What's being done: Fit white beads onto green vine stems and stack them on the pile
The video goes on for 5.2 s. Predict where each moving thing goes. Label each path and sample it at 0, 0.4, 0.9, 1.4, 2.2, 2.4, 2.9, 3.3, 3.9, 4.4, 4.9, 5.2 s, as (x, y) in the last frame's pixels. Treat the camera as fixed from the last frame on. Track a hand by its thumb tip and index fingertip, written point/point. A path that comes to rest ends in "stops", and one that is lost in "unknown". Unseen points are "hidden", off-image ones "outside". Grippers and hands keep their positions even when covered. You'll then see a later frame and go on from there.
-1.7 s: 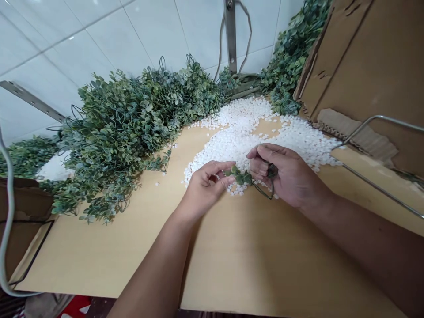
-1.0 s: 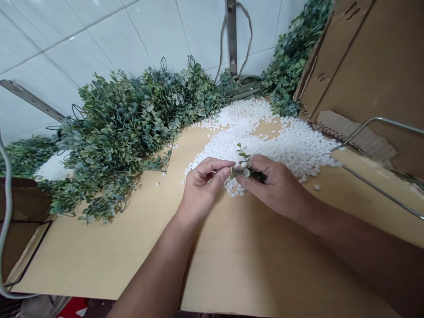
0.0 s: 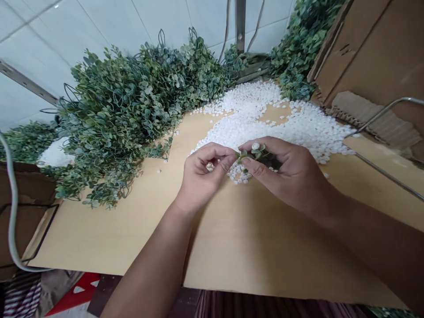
green vine sprig: (258, 156) (262, 157) (260, 161) (259, 161) (261, 159) (261, 160) (260, 162) (259, 160) (263, 157) (272, 165) (255, 183) (264, 191)
left hand: (239, 157)/(238, 162) (217, 178)/(220, 178) (219, 165)/(227, 162) (243, 159)/(241, 155) (246, 161)/(240, 158) (248, 160)/(241, 157) (248, 161)/(241, 158) (249, 160)/(239, 157) (247, 155)/(241, 146) (243, 153)/(238, 155) (241, 158)/(241, 156) (198, 195)/(198, 194)
right hand: (245, 162)/(241, 160) (250, 158)/(248, 160) (247, 161)/(247, 164) (246, 160)/(245, 162) (250, 159)/(251, 164) (249, 158)/(250, 164) (248, 162)/(253, 168) (245, 158)/(250, 166) (261, 133)/(269, 145) (303, 100)/(274, 159) (234, 168)/(234, 175) (239, 162)/(242, 179)

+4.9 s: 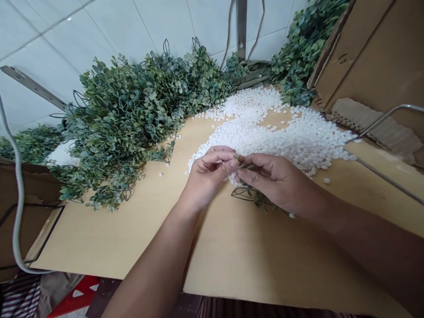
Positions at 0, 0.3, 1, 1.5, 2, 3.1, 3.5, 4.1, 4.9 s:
green vine sprig: (255, 188) (264, 196) (266, 208) (266, 210) (262, 209) (264, 200) stops
left hand: (241, 164)/(241, 162) (199, 199)/(199, 198) (213, 176)/(211, 178) (220, 194)/(218, 190) (231, 175)/(229, 173) (238, 166)/(242, 160) (238, 163)/(241, 163) (242, 165)/(242, 164) (242, 161)/(243, 163)
right hand: (234, 174)/(235, 180) (239, 167)/(242, 184) (234, 180)/(238, 194) (234, 178)/(236, 190) (235, 182)/(240, 195) (238, 170)/(241, 185) (238, 172)/(247, 187) stops

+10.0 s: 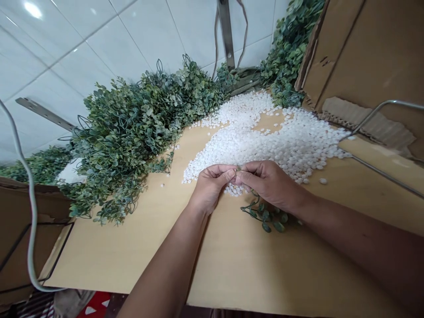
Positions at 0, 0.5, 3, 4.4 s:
green vine sprig: (160, 166) (160, 166) (145, 149) (250, 177)
right hand: (237, 177)/(243, 189) (237, 173)/(245, 186) (144, 143)/(147, 149) (241, 175)/(241, 177)

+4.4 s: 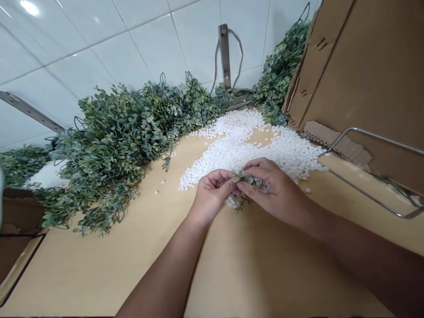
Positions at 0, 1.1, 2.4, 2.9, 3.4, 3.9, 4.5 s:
green vine sprig: (246, 185) (289, 166) (260, 205) (253, 204) (246, 196) (246, 197) (248, 200)
left hand: (246, 179)/(238, 182) (251, 175)/(240, 155) (232, 181)/(229, 177) (233, 183)/(232, 181) (235, 185)/(232, 177) (238, 186)/(235, 184) (244, 190)/(236, 190)
right hand: (239, 182)/(238, 185) (283, 142)/(285, 157) (235, 188)/(241, 196) (235, 187)/(240, 191) (237, 185)/(238, 191) (238, 186)/(237, 194) (240, 189)/(244, 199)

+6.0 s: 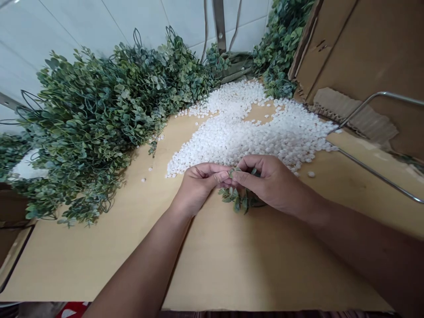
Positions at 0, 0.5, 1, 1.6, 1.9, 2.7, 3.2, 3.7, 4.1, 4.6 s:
green vine sprig: (241, 191) (241, 190) (241, 188) (245, 178) (243, 178) (244, 183) (250, 183) (250, 182) stops
left hand: (238, 174)/(233, 173) (237, 173)/(232, 171) (235, 171)/(230, 169) (226, 176)/(223, 164) (232, 173)/(225, 174) (229, 164)/(220, 173) (215, 178)/(220, 175) (211, 165)/(216, 164) (229, 169)/(223, 163) (233, 172)/(228, 165)
right hand: (232, 174)/(237, 185) (231, 174)/(235, 183) (231, 173)/(233, 182) (235, 159)/(237, 167) (229, 170)/(235, 165) (226, 179)/(225, 183) (236, 170)/(236, 178) (234, 169)/(236, 180) (234, 171)/(235, 181) (238, 174)/(242, 183)

